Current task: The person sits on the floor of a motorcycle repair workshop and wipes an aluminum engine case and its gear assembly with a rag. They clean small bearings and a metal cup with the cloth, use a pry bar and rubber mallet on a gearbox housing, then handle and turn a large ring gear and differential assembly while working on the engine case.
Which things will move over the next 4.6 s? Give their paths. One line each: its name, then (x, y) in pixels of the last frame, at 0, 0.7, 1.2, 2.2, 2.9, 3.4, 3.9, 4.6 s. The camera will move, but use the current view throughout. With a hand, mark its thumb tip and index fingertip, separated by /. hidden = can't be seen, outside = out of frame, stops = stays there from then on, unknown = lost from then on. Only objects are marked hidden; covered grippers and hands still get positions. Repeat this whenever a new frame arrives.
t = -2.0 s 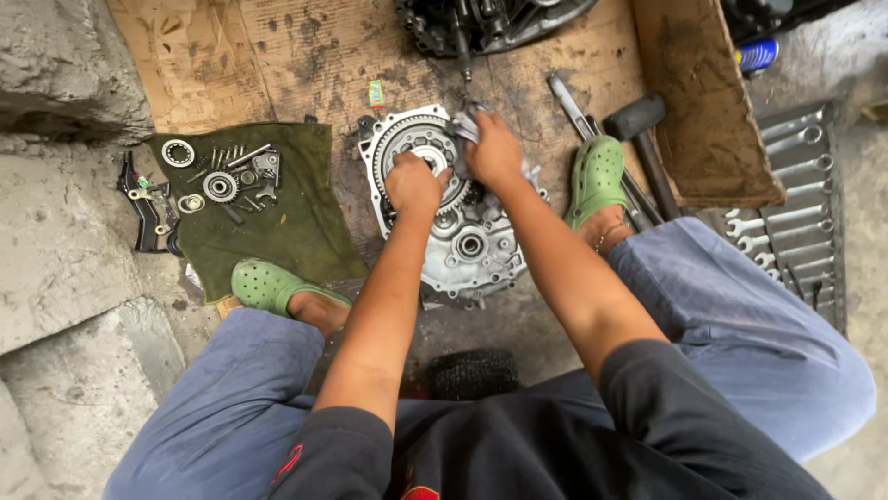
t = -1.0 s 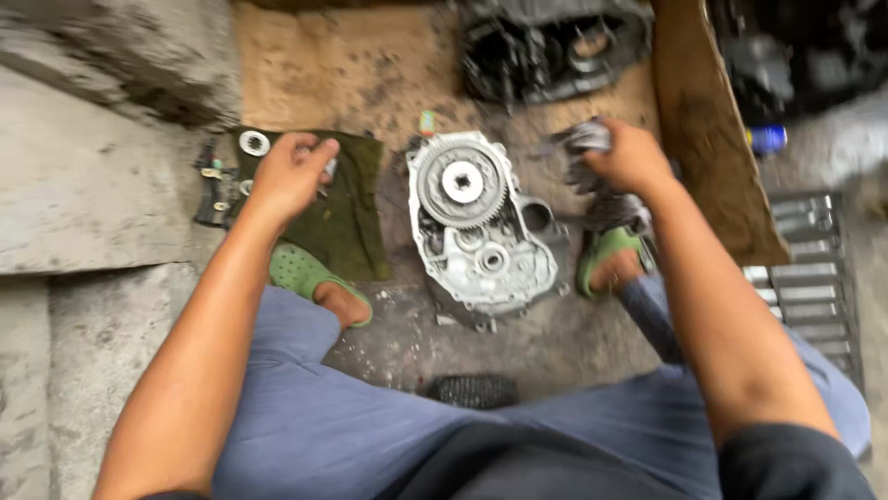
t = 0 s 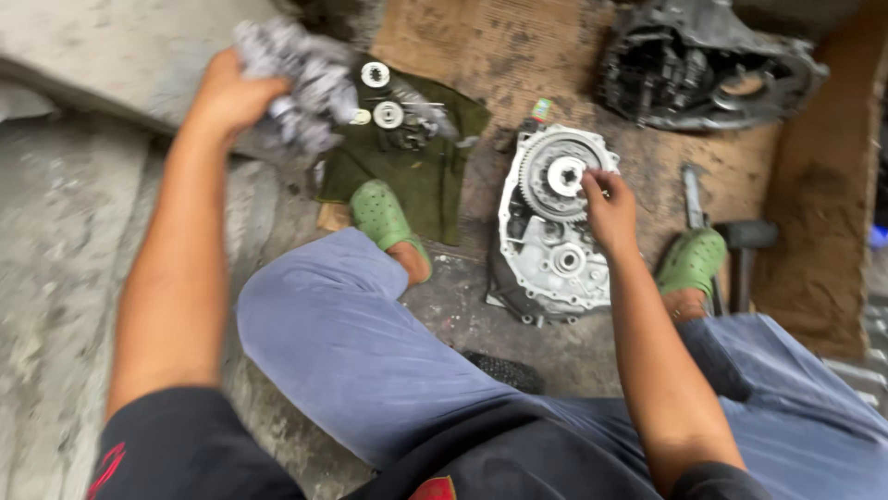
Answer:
gray-white rag: (298, 83) (322, 145) (335, 179) stops
left hand: (284, 86)/(278, 69) (458, 118)/(467, 59) (764, 318)/(793, 249) (558, 170)/(555, 137) (581, 194)/(598, 164) (578, 197)/(598, 163) (580, 199)/(597, 164) (488, 173)/(473, 151)
right hand: (586, 178)/(586, 174) (784, 200)/(795, 175) (792, 207)/(798, 177) (681, 198)/(684, 192) (615, 183)/(602, 193) (611, 192)/(593, 193) (611, 189)/(592, 193) (684, 223)/(664, 220)

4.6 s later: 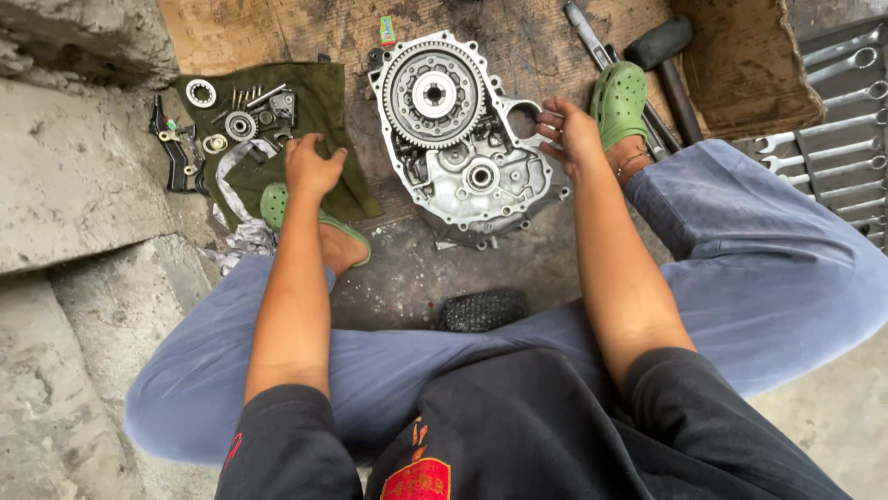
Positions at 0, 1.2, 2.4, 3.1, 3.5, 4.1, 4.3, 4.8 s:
gray-white rag: (243, 236) (230, 221) (626, 36) (505, 158) (507, 164) (527, 170) stops
left hand: (344, 149)/(319, 134) (190, 183)/(181, 189) (326, 150)/(312, 134) (402, 158)/(367, 146) (425, 167)/(386, 140) (437, 185)/(403, 148) stops
right hand: (557, 96)/(541, 101) (479, 104)/(476, 101) (626, 37)/outside (487, 155)/(502, 118) (471, 170)/(492, 137) (452, 181)/(450, 163) (450, 173)/(462, 157) (448, 178)/(447, 160)

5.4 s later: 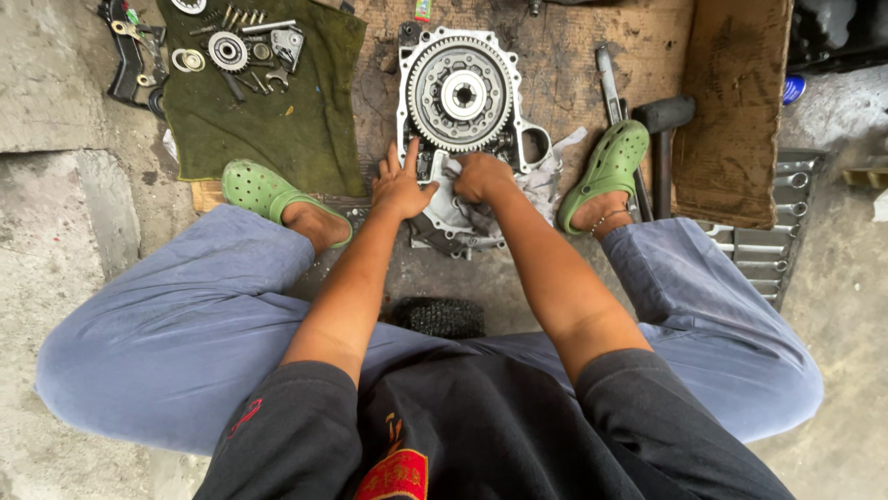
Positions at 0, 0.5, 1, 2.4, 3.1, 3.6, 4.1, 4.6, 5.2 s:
gray-white rag: (527, 192) (529, 174) (574, 172) (550, 192) (529, 189) (534, 188) (539, 174) (546, 166) (537, 171)
left hand: (437, 186)/(412, 135) (426, 183)/(409, 138) (425, 174)/(411, 141) (422, 189)/(410, 147) (438, 215)/(391, 139) stops
right hand: (460, 182)/(453, 159) (462, 183)/(466, 174) (520, 170)/(529, 147) (563, 170)/(572, 177) (445, 177)/(454, 177) (460, 193)/(459, 181) (486, 171)/(491, 172) (483, 178)/(495, 173) (468, 184)/(476, 169)

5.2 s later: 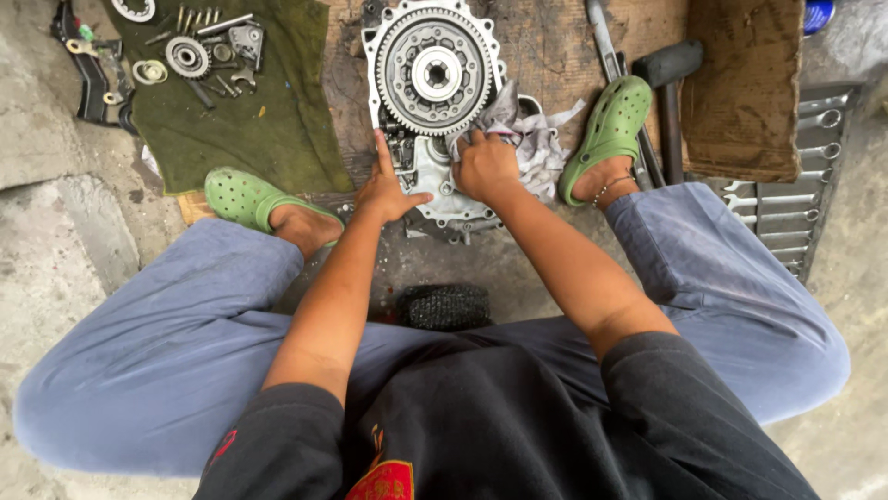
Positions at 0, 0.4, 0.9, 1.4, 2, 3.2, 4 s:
gray-white rag: (527, 142) (530, 144) (515, 150) (521, 145) (519, 127) (525, 156) (506, 148)
right hand: (455, 165)/(462, 147) (458, 166)/(465, 160) (444, 174)/(439, 153) (452, 163)/(440, 150) (503, 147)/(500, 135) (456, 148)/(462, 148) (452, 165)/(441, 148)

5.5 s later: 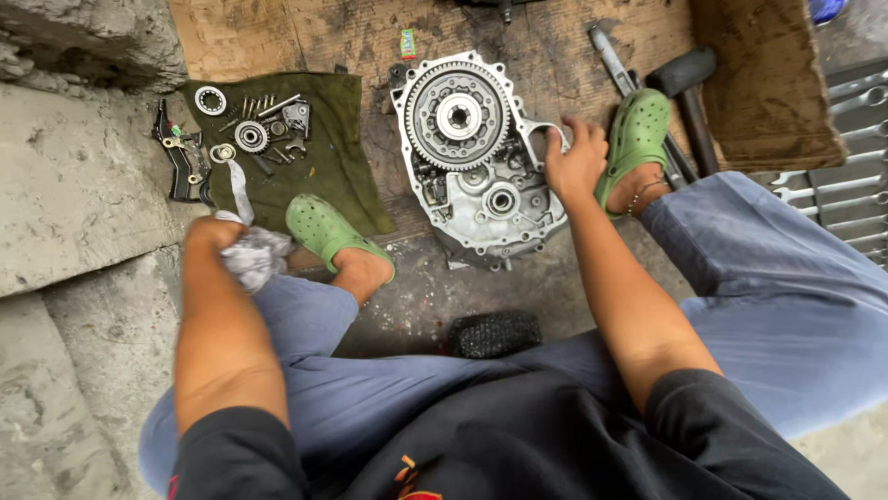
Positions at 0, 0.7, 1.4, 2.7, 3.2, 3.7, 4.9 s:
gray-white rag: (253, 254) (272, 228) (272, 228) (253, 136) (415, 169) (419, 159) (369, 196)
steel roller bearing: (209, 100) (212, 113) (300, 98) (431, 123) (441, 206) (449, 186) (397, 191)
left hand: (246, 238)/(237, 232) (235, 123)/(196, 102) (311, 122)/(295, 82) (237, 165)/(199, 131) (412, 205)/(377, 159) (434, 182)/(400, 126) (365, 129)/(362, 123)
right hand: (553, 135)/(567, 123) (553, 176)/(565, 160) (431, 136)/(427, 124) (432, 156)/(431, 107) (416, 206)/(424, 180) (435, 207)/(420, 165) (410, 221)/(388, 162)

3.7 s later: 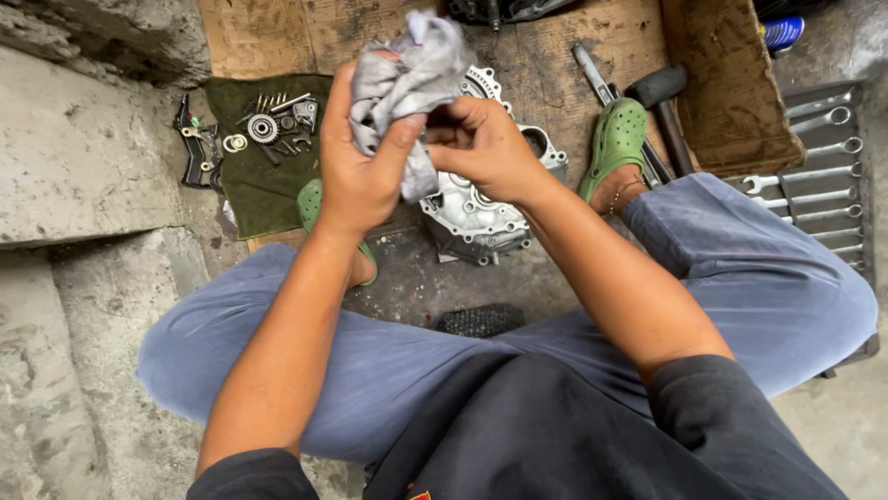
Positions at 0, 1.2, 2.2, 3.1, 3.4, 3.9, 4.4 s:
gray-white rag: (405, 94) (366, 151) (406, 114) (396, 144) (398, 168) (357, 76) (383, 158)
steel roller bearing: (433, 132) (389, 141) (437, 123) (434, 144) (426, 146) (419, 117) (384, 187)
left hand: (417, 115)/(391, 67) (365, 89)/(364, 89) (415, 139)/(382, 75) (411, 154)/(397, 92) (398, 129)/(394, 98) (372, 91)/(327, 33) (363, 99)/(378, 95)
right hand: (421, 153)/(410, 119) (400, 172)/(382, 111) (423, 155)/(432, 98) (439, 172)/(427, 104) (422, 178)/(432, 110) (421, 144)/(414, 75) (384, 210)/(372, 157)

